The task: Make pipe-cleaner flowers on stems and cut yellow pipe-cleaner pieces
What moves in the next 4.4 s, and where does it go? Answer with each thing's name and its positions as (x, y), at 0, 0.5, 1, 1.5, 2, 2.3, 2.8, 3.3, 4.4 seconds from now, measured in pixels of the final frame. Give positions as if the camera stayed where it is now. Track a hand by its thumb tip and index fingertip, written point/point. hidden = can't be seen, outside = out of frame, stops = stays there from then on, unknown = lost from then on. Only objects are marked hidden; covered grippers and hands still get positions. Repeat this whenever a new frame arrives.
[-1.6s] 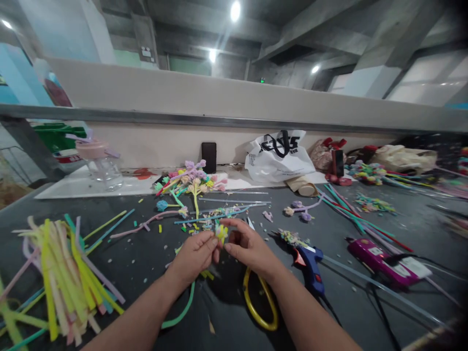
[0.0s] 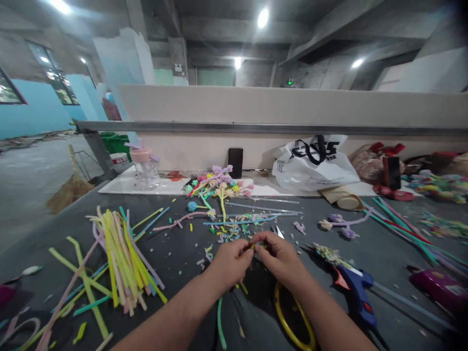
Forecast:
pipe-cleaner flower on a green stem: (252, 249) (247, 261) (249, 262) (241, 251) (253, 249) (253, 249) (255, 248) (251, 258) (250, 257)
left hand: (253, 251)/(251, 261) (256, 250)/(258, 267) (252, 253)/(254, 269) (249, 257)/(252, 263) (251, 254)/(250, 265) (252, 254)/(250, 266) (260, 253)/(250, 265) (255, 248)/(253, 266) (259, 252)/(255, 270)
right hand: (258, 247)/(253, 245) (255, 255)/(251, 256) (253, 254)/(251, 253) (249, 250)/(247, 247) (262, 245)/(254, 233) (263, 243)/(254, 238) (256, 252)/(253, 242) (257, 254)/(253, 251) (255, 253)/(251, 250)

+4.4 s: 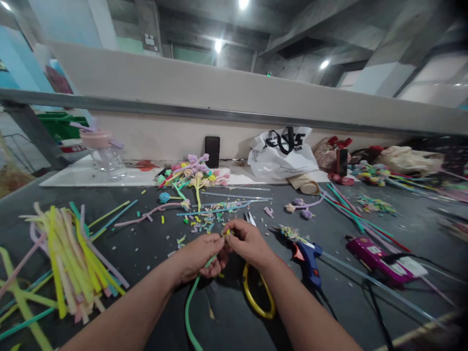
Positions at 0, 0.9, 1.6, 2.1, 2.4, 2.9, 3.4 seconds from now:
pipe-cleaner flower on a green stem: (222, 242) (228, 227) (229, 231) (229, 236) (222, 233) (201, 214) (205, 217)
left hand: (230, 236)/(226, 253) (227, 231)/(225, 244) (229, 233)/(226, 246) (226, 237)/(222, 252) (220, 236)/(215, 247) (204, 218)/(202, 225) (206, 224)/(202, 232)
right hand: (228, 237)/(224, 235) (229, 234)/(227, 216) (229, 236)/(227, 226) (245, 229)/(241, 207) (236, 232)/(236, 210) (229, 234)/(222, 220) (243, 259)/(230, 249)

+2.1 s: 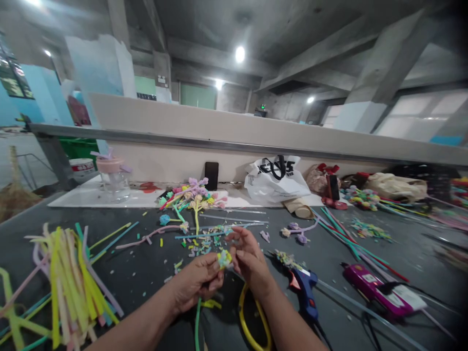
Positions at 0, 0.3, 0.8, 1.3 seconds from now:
pipe-cleaner flower on a green stem: (224, 259) (217, 257) (198, 237) (202, 240)
left hand: (220, 261)/(217, 277) (215, 259)/(210, 271) (201, 241)/(199, 248) (203, 247)/(199, 255)
right hand: (238, 252)/(235, 231) (230, 256)/(230, 234) (224, 258)/(218, 243) (236, 284)/(224, 273)

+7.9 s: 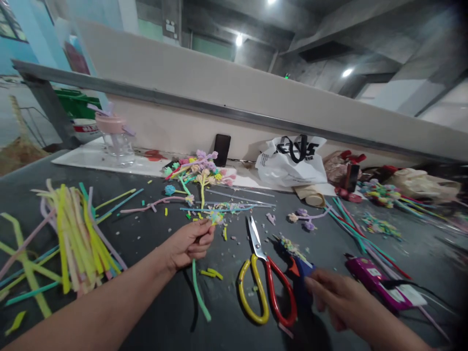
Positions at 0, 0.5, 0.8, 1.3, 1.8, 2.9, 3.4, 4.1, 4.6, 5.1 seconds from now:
pipe-cleaner flower on a green stem: (215, 219) (213, 217) (213, 211) (211, 207) (214, 214) (222, 221) (223, 224) (223, 229) (223, 229) (223, 224)
blue hot glue gun: (302, 274) (295, 260) stops
short yellow pipe-cleaner piece: (215, 273) (215, 273) (215, 273) (204, 240) (207, 228) (220, 216) (218, 218) (219, 220) (219, 218) (219, 216)
left hand: (212, 224)/(210, 233) (213, 221)/(211, 231) (210, 213)/(209, 223) (208, 211)/(208, 219) (213, 216)/(211, 226) (219, 222)/(218, 235) (221, 226)/(220, 237) (226, 230)/(223, 243) (226, 231)/(221, 245) (222, 229)/(218, 242)
right hand: (297, 283)/(307, 297) (233, 271)/(222, 268) (224, 256)/(217, 256) (221, 254)/(216, 252) (221, 231)/(221, 234) (232, 225)/(231, 230) (232, 225)/(231, 229) (232, 225)/(230, 228) (231, 226)/(230, 229) (241, 224)/(236, 221)

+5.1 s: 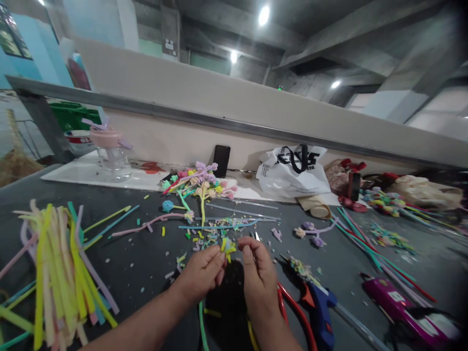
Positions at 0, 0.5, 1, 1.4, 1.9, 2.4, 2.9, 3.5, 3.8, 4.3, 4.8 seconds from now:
pipe-cleaner flower on a green stem: (227, 247) (227, 247) (227, 246) (226, 247) (228, 252) (228, 253) (228, 255) (229, 259) (228, 259) (229, 257) (235, 284)
short yellow pipe-cleaner piece: (225, 248) (226, 248) (225, 248) (225, 248) (228, 251) (228, 250) (229, 252) (229, 256) (229, 256) (229, 255) (234, 277)
left hand: (226, 253)/(223, 269) (225, 254)/(218, 271) (224, 254)/(219, 273) (223, 254)/(219, 273) (222, 263)/(226, 274) (221, 264)/(225, 271) (222, 265)/(227, 270) (223, 267)/(224, 275) (221, 270)/(221, 275) (220, 268)/(221, 274) (234, 285)/(216, 299)
right hand: (247, 249)/(242, 244) (238, 253)/(235, 250) (237, 253)/(235, 252) (236, 255)/(234, 256) (245, 250)/(237, 248) (236, 256)/(233, 255) (236, 255)/(235, 258) (240, 259)/(235, 259) (240, 257)/(234, 258) (241, 254)/(235, 252) (240, 271)/(235, 275)

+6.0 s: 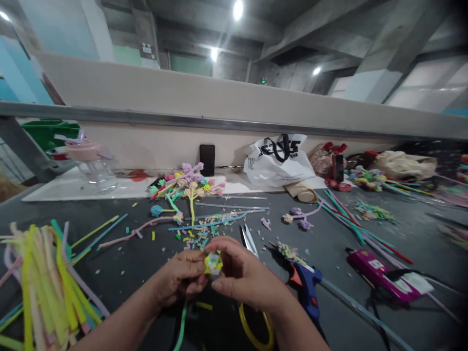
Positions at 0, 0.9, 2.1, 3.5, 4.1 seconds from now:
pipe-cleaner flower on a green stem: (213, 264) (221, 254) (219, 257) (210, 252) (218, 253)
short yellow pipe-cleaner piece: (217, 267) (221, 252) (222, 256) (213, 255) (217, 255)
left hand: (208, 265)/(205, 279) (214, 263)/(220, 263) (215, 251)/(211, 270) (205, 256)/(201, 272) unknown
right hand: (215, 289)/(208, 253) (225, 258)/(219, 253) (222, 259)/(218, 257) (212, 267)/(213, 251) (219, 266)/(213, 243)

